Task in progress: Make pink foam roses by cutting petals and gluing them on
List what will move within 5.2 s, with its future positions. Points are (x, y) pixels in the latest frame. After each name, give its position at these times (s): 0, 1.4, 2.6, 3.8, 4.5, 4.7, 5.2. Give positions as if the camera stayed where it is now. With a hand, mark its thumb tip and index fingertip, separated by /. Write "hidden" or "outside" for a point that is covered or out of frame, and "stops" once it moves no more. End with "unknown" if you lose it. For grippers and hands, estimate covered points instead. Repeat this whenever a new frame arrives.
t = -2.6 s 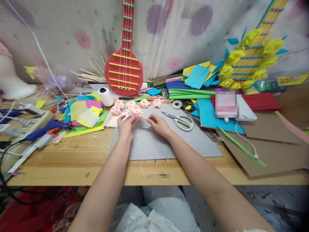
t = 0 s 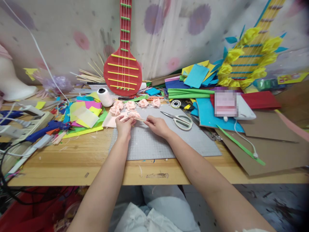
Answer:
pink foam rose: (134, 115) (133, 113) (142, 117) (149, 112) (150, 111) (148, 112) (146, 112)
wooden skewer: (142, 120) (142, 120) (150, 112) (153, 107) stops
left hand: (134, 118)/(124, 116) (131, 116)/(123, 116) (139, 119)/(136, 116) (144, 119)/(147, 118) (141, 118)/(143, 117) (143, 119)/(144, 116) (142, 118)/(141, 114)
right hand: (145, 122)/(147, 125) (144, 123)/(147, 124) (149, 115)/(148, 120) (152, 113)/(158, 117) (152, 113)/(157, 117) (150, 115)/(152, 117) (149, 115)/(151, 117)

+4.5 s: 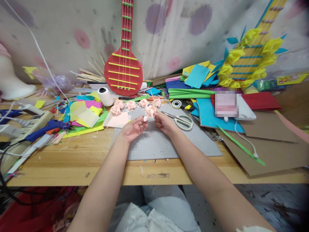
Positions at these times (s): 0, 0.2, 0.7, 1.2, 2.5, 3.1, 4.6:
pink foam rose: (151, 111) (149, 112) (147, 112) (141, 112) (140, 109) (136, 112) (134, 111)
wooden skewer: (154, 106) (154, 105) (153, 107) (153, 111) (144, 120) (143, 120) (146, 117)
left hand: (142, 118)/(144, 117) (144, 118)/(144, 116) (143, 118)/(141, 114) (137, 115)/(133, 113) (139, 118)/(132, 111) (137, 113)/(131, 114) (129, 115)/(122, 112)
right hand: (153, 113)/(157, 117) (151, 115)/(153, 117) (150, 115)/(152, 117) (151, 111)/(153, 116) (146, 120)/(149, 126) (146, 120)/(146, 125) (153, 117)/(154, 119)

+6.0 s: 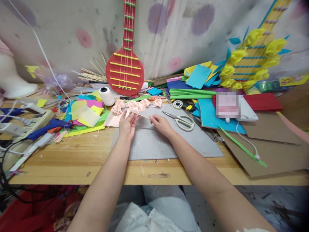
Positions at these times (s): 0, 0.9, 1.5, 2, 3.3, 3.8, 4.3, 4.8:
left hand: (134, 114)/(127, 110) (132, 114)/(124, 116) (132, 112)/(128, 113) (132, 113)/(128, 112) (132, 114)/(128, 113) (132, 114)/(129, 114) (136, 116)/(125, 115) (134, 118)/(124, 115)
right hand: (150, 117)/(151, 124) (147, 121)/(147, 124) (147, 121)/(147, 126) (147, 121)/(147, 125) (148, 121)/(149, 124) (146, 123)/(148, 126) stops

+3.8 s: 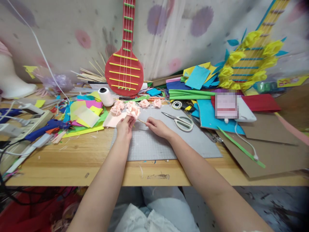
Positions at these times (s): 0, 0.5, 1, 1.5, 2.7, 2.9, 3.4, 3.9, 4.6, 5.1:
pink foam rose: (133, 111) (133, 112) (132, 113) (133, 112) (130, 114) (138, 116) (144, 111) (138, 109) stops
wooden skewer: (142, 122) (143, 121) (142, 122) (143, 120) (153, 114) (156, 111) (163, 111) (162, 112) (161, 111) (160, 111)
stack of pink foam sheets: (112, 121) (112, 121) (112, 121) (112, 121) (112, 121) (112, 121) (112, 121) (112, 121) (120, 120) (118, 119)
left hand: (131, 115)/(128, 115) (135, 117)/(124, 115) (134, 118)/(123, 115) (131, 117)/(128, 115) (130, 114)/(125, 113) (138, 117)/(130, 111) (143, 113)/(135, 103) (124, 106)/(125, 102) (115, 120)/(107, 111) (112, 118)/(108, 116)
right hand: (145, 124)/(147, 127) (146, 123)/(147, 126) (145, 124)/(146, 127) (146, 123)/(147, 125) (161, 117)/(161, 117) (163, 116)/(162, 118) (170, 114)/(170, 115) (169, 115)/(170, 113) (168, 114)/(168, 111) (166, 115)/(165, 112)

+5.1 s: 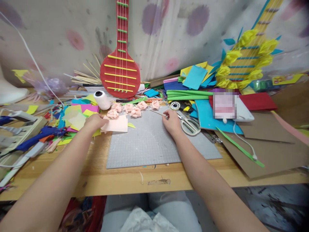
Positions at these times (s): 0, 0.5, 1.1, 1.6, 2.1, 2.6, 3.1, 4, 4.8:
stack of pink foam sheets: (115, 124) (117, 125) (113, 128) (134, 129) (146, 129) (143, 129) (142, 126) (136, 130) (136, 129)
left hand: (109, 122)/(105, 120) (110, 127)/(103, 119) (103, 125)/(101, 116) (123, 120)/(122, 117) (135, 126)/(135, 122) (137, 124)/(133, 119) (141, 124)/(140, 113) (139, 123)/(141, 120) (138, 133)/(143, 128)
right hand: (164, 117)/(163, 114) (163, 117)/(162, 115) (160, 117)/(158, 115) (144, 127)/(145, 110) (152, 123)/(154, 117) (156, 117)/(150, 112) (149, 123)/(153, 117) (142, 128)/(141, 129) (140, 132)/(140, 132)

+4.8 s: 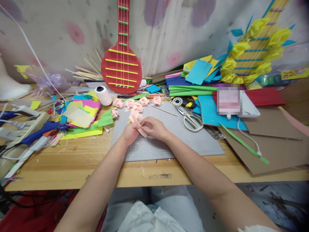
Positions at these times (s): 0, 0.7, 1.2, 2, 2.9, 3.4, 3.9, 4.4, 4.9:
single pink foam sheet: hidden hidden (146, 116) (159, 110) (139, 116) hidden hidden hidden hidden
left hand: (140, 128)/(144, 123) (138, 113)/(145, 116) (133, 117)/(137, 112) (132, 119)/(137, 113) (127, 111)/(144, 110) (133, 113)/(145, 111) (134, 114)/(145, 112) (133, 112)/(145, 113) (134, 113)/(146, 114)
right hand: (141, 128)/(141, 128) (143, 125)/(143, 125) (151, 117)/(154, 117) (159, 109)/(164, 107) (137, 128)/(140, 125) (142, 126)/(141, 127) stops

